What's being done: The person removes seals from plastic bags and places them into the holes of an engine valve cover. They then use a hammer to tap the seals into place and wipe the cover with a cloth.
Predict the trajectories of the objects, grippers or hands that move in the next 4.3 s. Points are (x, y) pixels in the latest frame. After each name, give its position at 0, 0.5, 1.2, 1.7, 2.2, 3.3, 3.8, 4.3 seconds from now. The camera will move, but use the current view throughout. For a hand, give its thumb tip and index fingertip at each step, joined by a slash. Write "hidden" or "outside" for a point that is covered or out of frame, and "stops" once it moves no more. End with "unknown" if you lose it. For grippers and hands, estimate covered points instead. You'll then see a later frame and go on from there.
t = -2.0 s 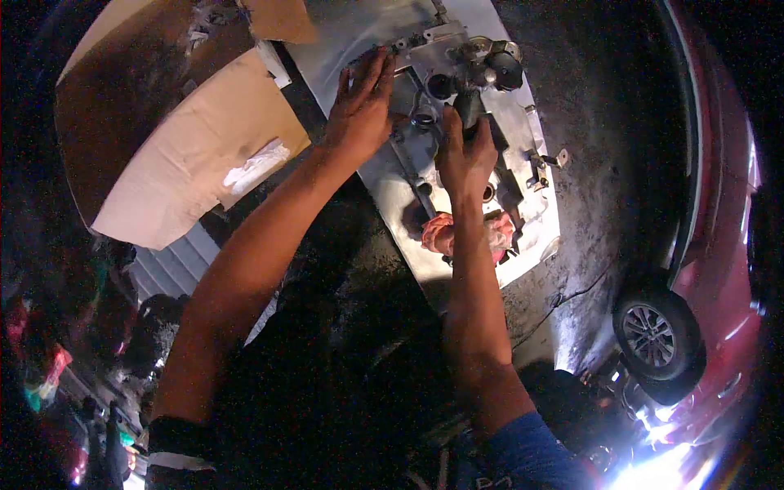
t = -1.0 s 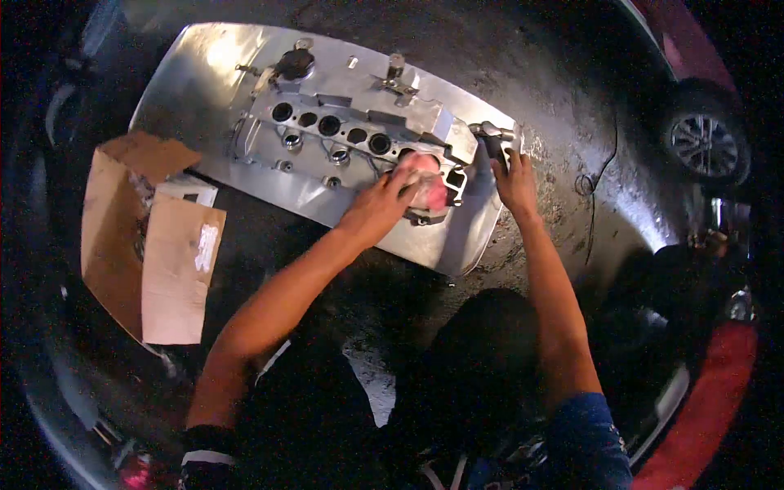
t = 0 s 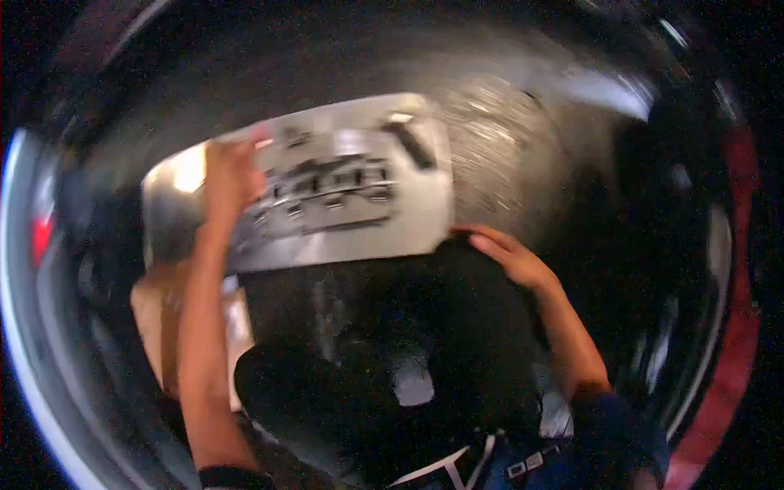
red, pink and green cloth: (255, 159) (293, 149) (370, 156) (451, 171) (464, 352) (397, 329) (507, 413) (519, 356)
small dark metal ring sleeve: hidden hidden hidden hidden (521, 452) (583, 483) hidden hidden
left hand: (250, 165)/(255, 136) (310, 151)/(325, 134) (409, 181)/(414, 172) (479, 200)/(480, 182) (496, 359)/(480, 358) (431, 336)/(410, 330) (534, 440)/(531, 423) (532, 387)/(527, 367)
right hand: (472, 241)/(459, 232) (585, 388)/(578, 365) outside (519, 461)/(518, 462) (519, 453)/(522, 454) outside/(583, 480) (499, 454)/(523, 443) (536, 377)/(513, 354)

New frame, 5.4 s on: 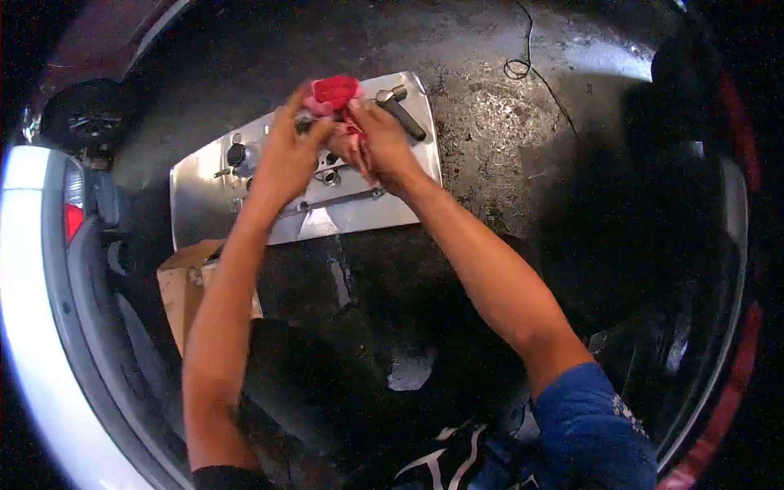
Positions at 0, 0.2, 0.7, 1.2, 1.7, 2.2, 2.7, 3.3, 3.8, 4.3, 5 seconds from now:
red, pink and green cloth: (341, 116) (325, 133) (368, 184) (352, 214) (368, 214) (360, 212) (352, 202) (376, 220) (366, 221) (393, 235) (373, 237)
small dark metal ring sleeve: hidden hidden (352, 184) hidden hidden hidden (335, 200) (343, 199) (349, 212) (354, 206) (337, 211)
left hand: (323, 116)/(314, 91) (318, 148)/(314, 120) (350, 183)/(352, 184) (340, 209)/(342, 205) (338, 201)/(344, 203) (340, 204)/(343, 208) (332, 195)/(338, 198) (350, 213)/(340, 185) (351, 219)/(346, 202) (361, 215)/(352, 194) (337, 212)/(336, 205)
right hand: (353, 101)/(337, 110) (331, 116)/(319, 119) (364, 171)/(354, 167) (342, 211)/(339, 193) (349, 209)/(351, 193) (349, 209)/(350, 194) (338, 190)/(337, 178) (345, 200)/(352, 211) (348, 198)/(341, 199) (361, 216)/(357, 210) (347, 213)/(348, 221)

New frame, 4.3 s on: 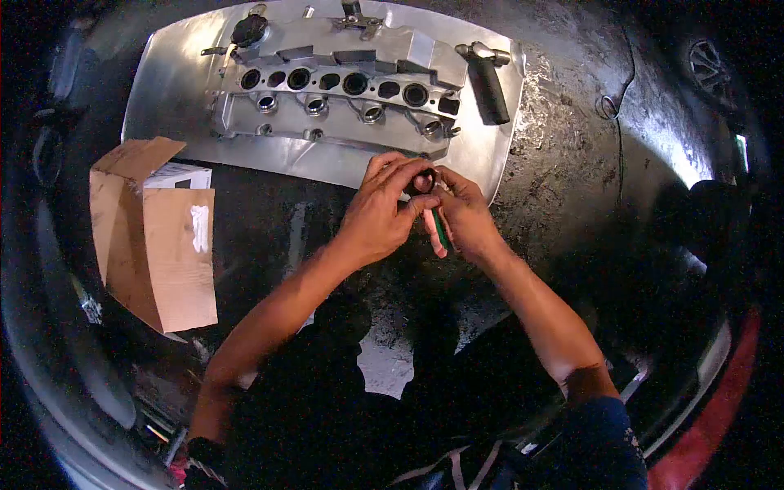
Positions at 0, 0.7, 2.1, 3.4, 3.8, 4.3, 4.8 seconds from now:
ball-peen hammer with black handle: (486, 81) (486, 81) (486, 81) (491, 71) (574, 118) (552, 173) (544, 174)
red, pink and green cloth: (437, 228) (415, 224) (346, 263) (363, 262) stops
small dark metal ring sleeve: (423, 181) (383, 171) (323, 198) (417, 93) stops
left hand: (430, 199)/(426, 163) (387, 175)/(381, 160) (331, 207)/(323, 191) (421, 106)/(416, 79) (421, 111)/(410, 76) (423, 111)/(412, 82) (423, 109)/(412, 82)
right hand: (420, 195)/(411, 180) (410, 187)/(399, 194) (357, 261)/(354, 219) (483, 79)/(494, 72) (552, 127)/(550, 121) (539, 187)/(528, 184) (531, 188)/(523, 188)

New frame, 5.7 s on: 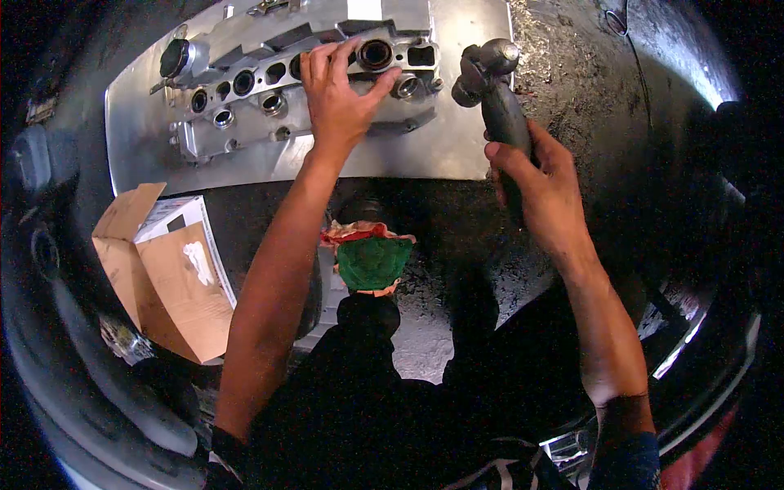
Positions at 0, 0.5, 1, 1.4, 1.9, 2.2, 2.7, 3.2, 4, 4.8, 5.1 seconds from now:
ball-peen hammer with black handle: (503, 118) (456, 92) (378, 53) (374, 47) (364, 47) (375, 46) (369, 48) (429, 66) (435, 173) (409, 85) (399, 76)
left hand: (396, 74)/(361, 42) (393, 66)/(358, 46) (384, 65)/(352, 48) (384, 66)/(354, 46) (386, 67)/(357, 47) (386, 66)/(356, 46) (386, 70)/(356, 49) (377, 65)/(350, 41) (383, 72)/(363, 33) (364, 74)/(366, 38) (357, 72)/(365, 36)
right hand: (487, 146)/(493, 149) (457, 122)/(470, 116) (385, 74)/(413, 73) (386, 71)/(419, 77) (377, 70)/(411, 69) (384, 71)/(418, 73) (377, 72)/(412, 66) (431, 95)/(456, 91) (433, 197)/(456, 179) (404, 106)/(431, 105) (399, 94)/(426, 83)

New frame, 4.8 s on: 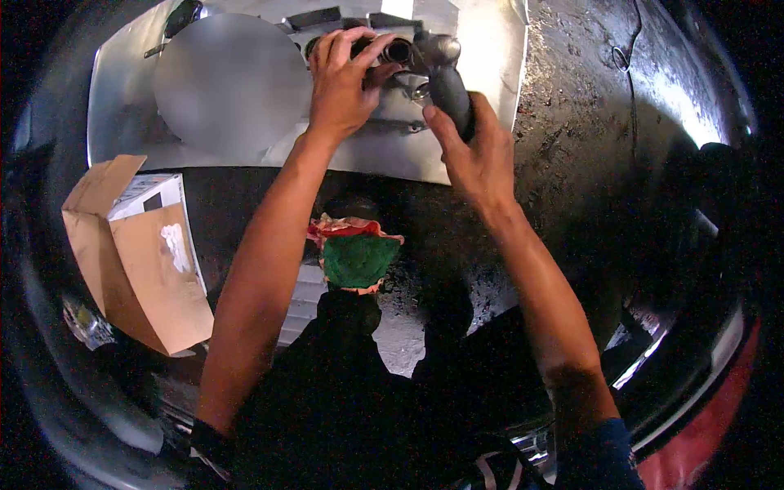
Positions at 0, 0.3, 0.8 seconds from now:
right hand: (429, 111)/(450, 114) (422, 98)/(447, 91) (421, 104)/(454, 80)

